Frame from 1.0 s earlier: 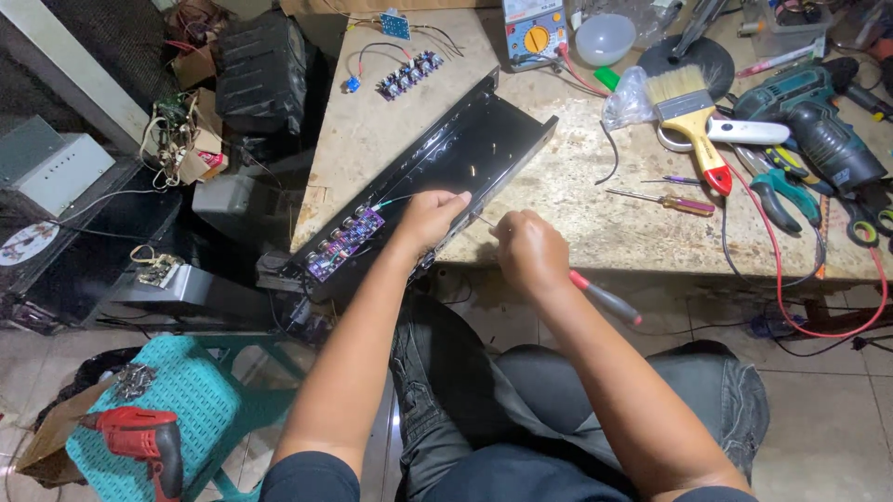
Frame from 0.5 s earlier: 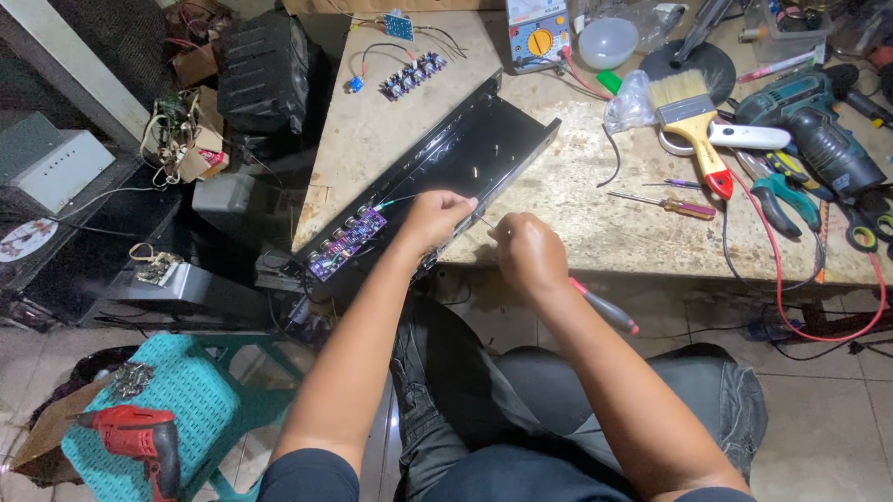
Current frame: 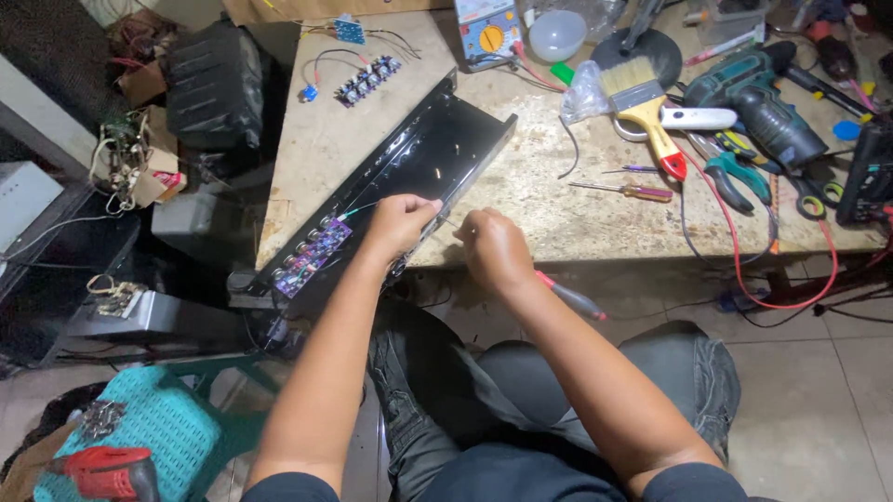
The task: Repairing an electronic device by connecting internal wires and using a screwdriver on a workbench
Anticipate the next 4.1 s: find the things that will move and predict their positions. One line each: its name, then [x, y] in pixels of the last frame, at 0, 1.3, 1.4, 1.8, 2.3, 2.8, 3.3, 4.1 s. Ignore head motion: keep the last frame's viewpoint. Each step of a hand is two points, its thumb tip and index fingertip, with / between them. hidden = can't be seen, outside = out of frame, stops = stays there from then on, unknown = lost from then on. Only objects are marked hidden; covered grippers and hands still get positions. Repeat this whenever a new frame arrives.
long screwdriver with red and black handle: [543, 278] [587, 189] [586, 190] [584, 207] [578, 219] stops
small screwdriver with translucent red and yellow handle: [627, 191] hidden hidden hidden [482, 245] [487, 247] [488, 248] [485, 266]
left hand: [438, 209]/[437, 212] [435, 233]/[434, 209] [433, 233]/[429, 207] [433, 231]/[429, 206] [444, 230]/[437, 205] [433, 225]/[442, 201] [447, 237]/[446, 210] [438, 248]/[444, 224]
right hand: [459, 234]/[467, 237] [645, 196]/[633, 190] [652, 198]/[636, 192] [622, 220]/[623, 200] [485, 264]/[485, 248] [495, 263]/[493, 248] [493, 261]/[492, 246] [476, 280]/[492, 265]

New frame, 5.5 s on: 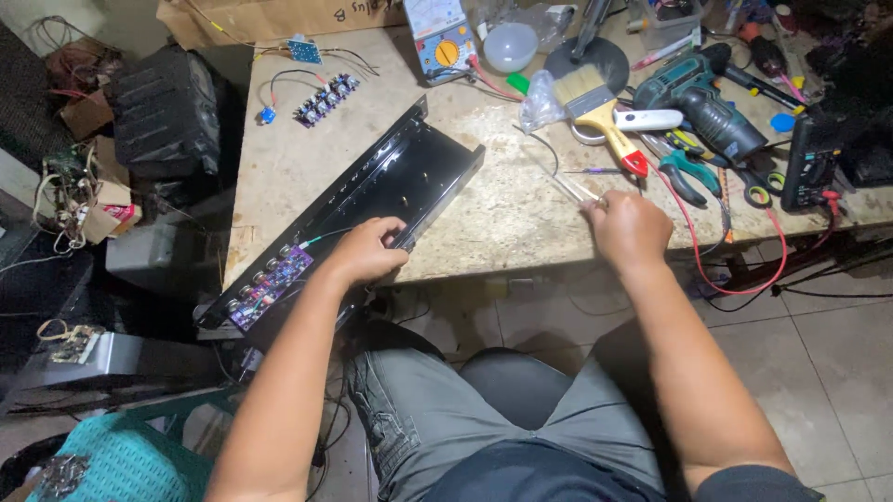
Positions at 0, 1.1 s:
small screwdriver with translucent red and yellow handle: [582, 199] [445, 273]
left hand: [404, 259]/[405, 234] [422, 260]/[419, 214]
right hand: [589, 209]/[605, 213] [452, 290]/[450, 274]

